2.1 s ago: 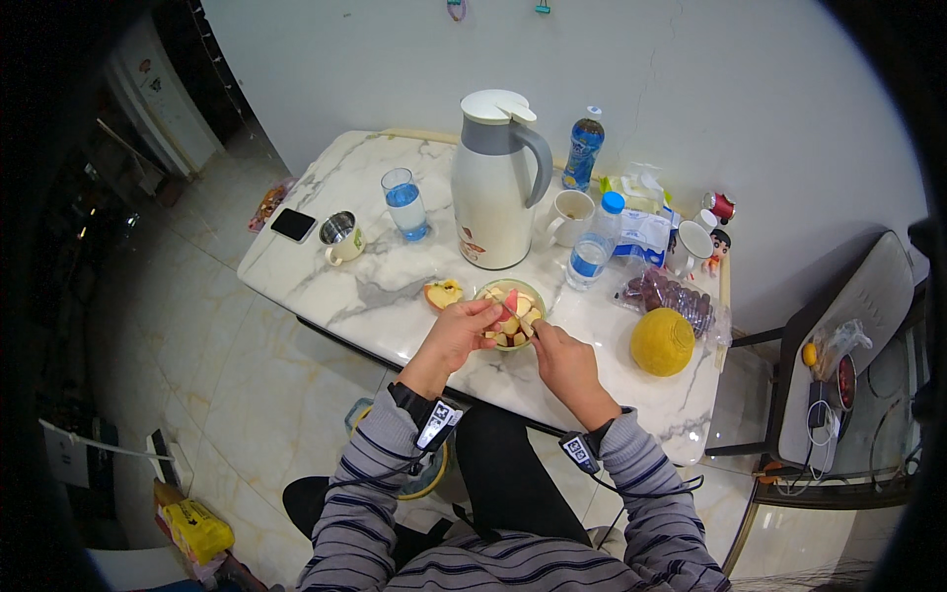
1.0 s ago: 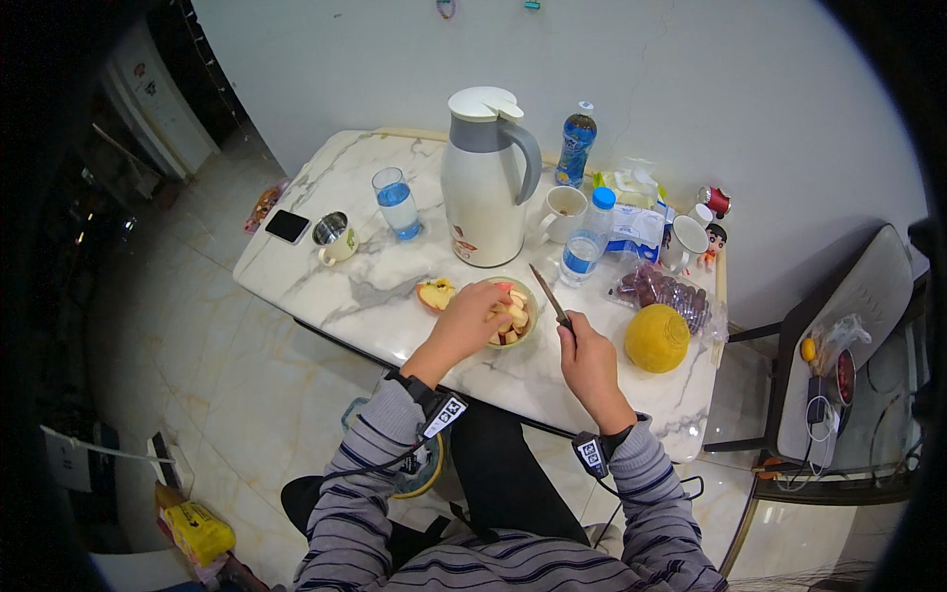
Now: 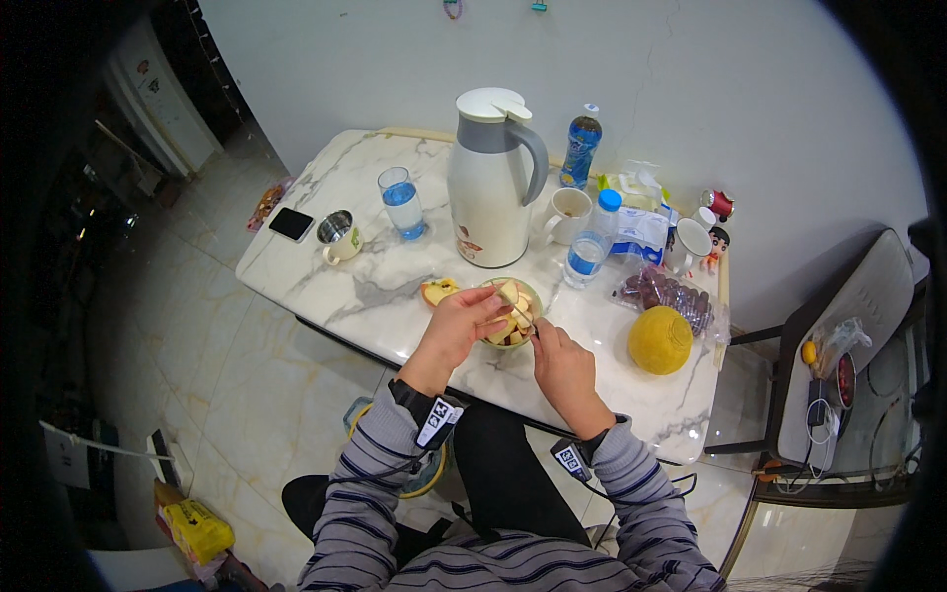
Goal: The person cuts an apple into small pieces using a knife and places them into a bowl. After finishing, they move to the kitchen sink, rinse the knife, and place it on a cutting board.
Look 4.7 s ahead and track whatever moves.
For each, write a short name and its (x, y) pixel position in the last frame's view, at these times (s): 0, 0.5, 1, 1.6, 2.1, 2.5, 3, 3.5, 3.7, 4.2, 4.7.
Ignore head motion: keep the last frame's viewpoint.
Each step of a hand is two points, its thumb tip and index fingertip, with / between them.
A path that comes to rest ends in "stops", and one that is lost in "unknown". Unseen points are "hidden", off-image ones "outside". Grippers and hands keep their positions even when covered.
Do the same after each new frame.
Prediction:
black-handled paring knife: (531, 324) (526, 323) (529, 324) (535, 318) (536, 296) (546, 295) (547, 295) (553, 307) (530, 303) (540, 297) (530, 328)
large apple chunk with core: (440, 292) (440, 292) (440, 292) (440, 292) (440, 292) (440, 292) (443, 293) (444, 280) (468, 296) (502, 309) (489, 309)
small red-skinned apple slice: (507, 293) (505, 297) (506, 298) (507, 308) (514, 314) (517, 308) hidden hidden hidden hidden hidden
left hand: (497, 298)/(501, 291) (494, 300)/(501, 296) (494, 300)/(498, 294) (497, 314)/(498, 301) (508, 323)/(508, 308) (506, 315)/(511, 298) (453, 317)/(428, 272) (455, 298)/(446, 261) (486, 297)/(474, 280) (502, 329)/(493, 294) (500, 320)/(484, 288)
right hand: (533, 340)/(539, 324) (533, 338)/(539, 323) (531, 340)/(536, 325) (538, 334)/(539, 325) (521, 319)/(531, 308) (529, 309)/(526, 312) (536, 324)/(538, 319) (546, 335)/(547, 330) (514, 337)/(517, 316) (529, 323)/(529, 314) (537, 350)/(545, 335)

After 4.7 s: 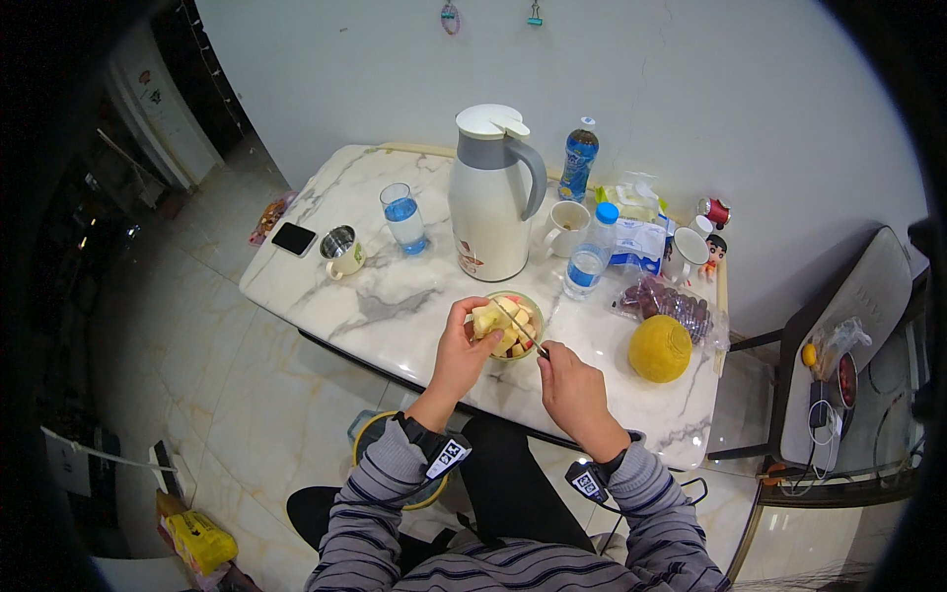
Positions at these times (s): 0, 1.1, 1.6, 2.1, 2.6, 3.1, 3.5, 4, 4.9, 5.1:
left hand: (501, 333)/(485, 302) (499, 336)/(482, 321) (497, 334)/(479, 324) (496, 329)/(478, 326) (502, 330)/(477, 320) (492, 326)/(476, 313) (482, 321)/(471, 311) (493, 331)/(491, 313) (493, 325)/(501, 322) (494, 319)/(499, 320)
right hand: (539, 362)/(546, 347) (530, 365)/(541, 356) (525, 359)/(537, 352) (519, 354)/(534, 353) (521, 352)/(533, 353) (530, 352)/(542, 354) (532, 350)/(545, 353) (537, 362)/(546, 354) (525, 352)/(538, 349) (525, 349)/(539, 347)

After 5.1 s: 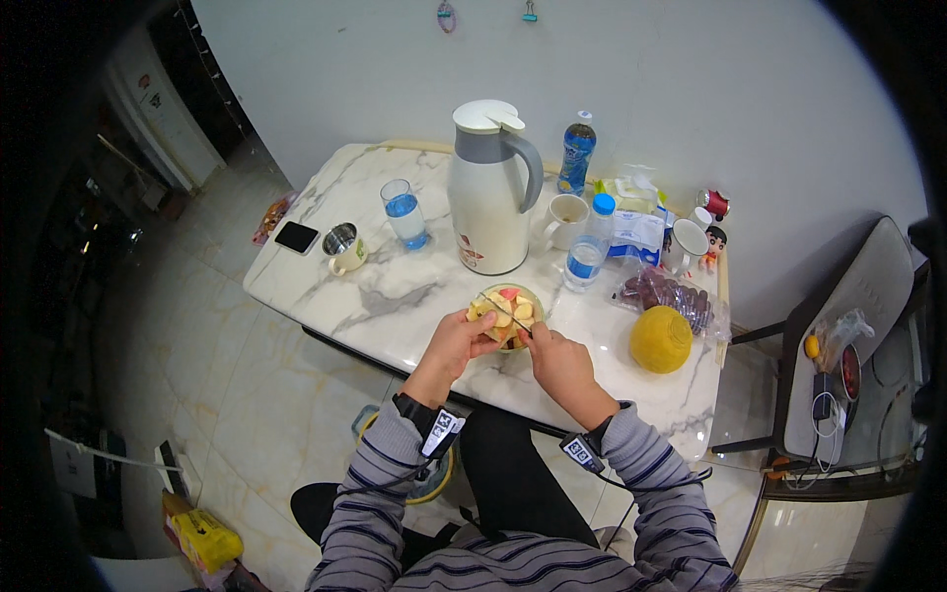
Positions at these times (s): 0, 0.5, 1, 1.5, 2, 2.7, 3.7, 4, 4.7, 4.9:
black-handled paring knife: (518, 323) (515, 323) (521, 312) (533, 314) (529, 321) (527, 333) (533, 342) (536, 340) stops
left hand: (494, 311)/(499, 312) (492, 310)/(492, 317) (497, 299)/(495, 309) (487, 315)/(484, 304) (484, 308)/(487, 306) (490, 316)/(501, 301) (501, 326)/(507, 307) (498, 321)/(510, 315) (505, 322)/(523, 333) (512, 322)/(515, 329)

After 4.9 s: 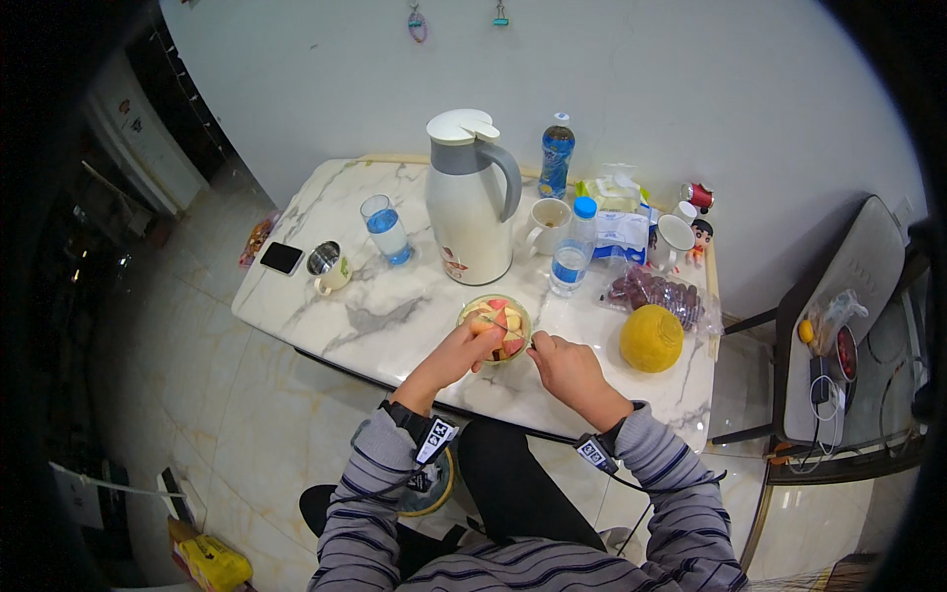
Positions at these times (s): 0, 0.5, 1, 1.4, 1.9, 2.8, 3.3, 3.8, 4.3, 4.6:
black-handled paring knife: (522, 340) (520, 334) (517, 348) (520, 352) (516, 345) (515, 335) (512, 329) (533, 323) (511, 340) (515, 340)
left hand: (499, 330)/(503, 337) (496, 338)/(479, 314) (489, 337)/(479, 306) (491, 340)/(495, 311) (484, 332)/(508, 322) (484, 318)/(501, 313) (474, 321)/(485, 314) (459, 321)/(468, 312) (484, 330)/(493, 314) (481, 339)/(473, 305)

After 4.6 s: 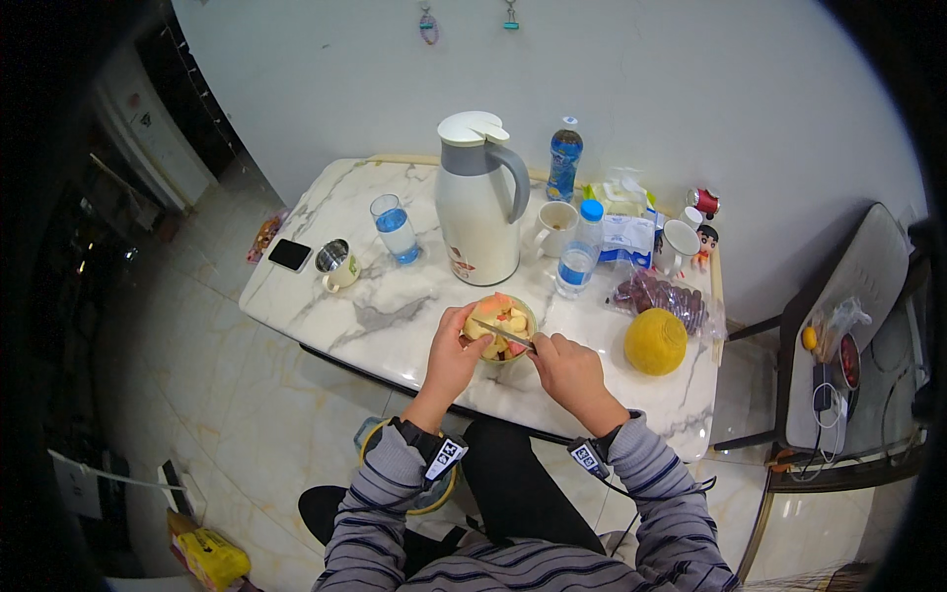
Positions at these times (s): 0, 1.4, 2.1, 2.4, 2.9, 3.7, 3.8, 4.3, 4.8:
black-handled paring knife: (521, 340) (521, 334) (520, 331) (515, 328) (538, 320) (539, 326) (530, 336) (523, 345) (524, 343)
left hand: (487, 338)/(480, 305) (484, 329)/(503, 327) (486, 326)/(501, 327) (490, 324)/(501, 327) (492, 347)/(486, 325) (496, 343)/(485, 312) (495, 339)/(486, 309) (491, 339)/(497, 315) (490, 335)/(501, 326)
right hand: (531, 356)/(539, 341) (525, 351)/(535, 342) (526, 347)/(537, 340) (529, 348)/(535, 342) (539, 338)/(552, 337) (541, 343)/(543, 328) (540, 353)/(541, 336) (538, 363)/(536, 343) (537, 360)/(533, 341)

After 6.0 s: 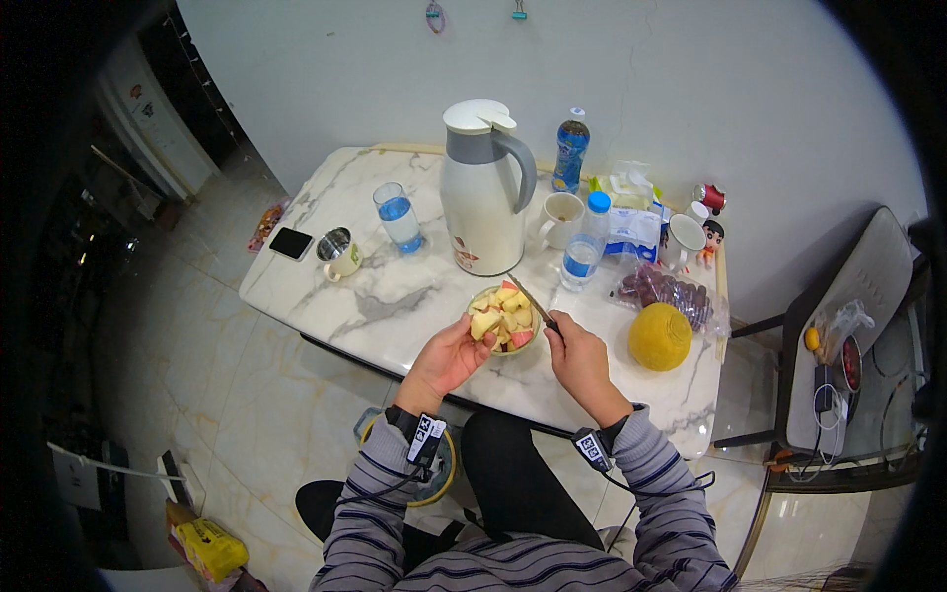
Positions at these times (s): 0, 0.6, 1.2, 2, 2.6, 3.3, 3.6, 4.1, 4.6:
black-handled paring knife: (545, 315) (522, 336) (524, 340) (522, 335) (518, 327) (529, 321) (532, 330) (531, 330) (526, 340)
left hand: (469, 320)/(488, 313) (487, 334)/(492, 311) (492, 337)/(499, 316) (493, 329)/(502, 325) (491, 320)/(503, 320) (492, 327)/(491, 306) (489, 326)/(488, 305) (496, 331)/(507, 314) (494, 331)/(501, 312)
right hand: (548, 333)/(551, 318) (536, 354)/(534, 333) (539, 354)/(532, 333) (536, 351)/(534, 332) (537, 343)/(532, 326) (534, 338)/(537, 320) (537, 344)/(538, 325) (540, 348)/(540, 330) (540, 354)/(537, 334)

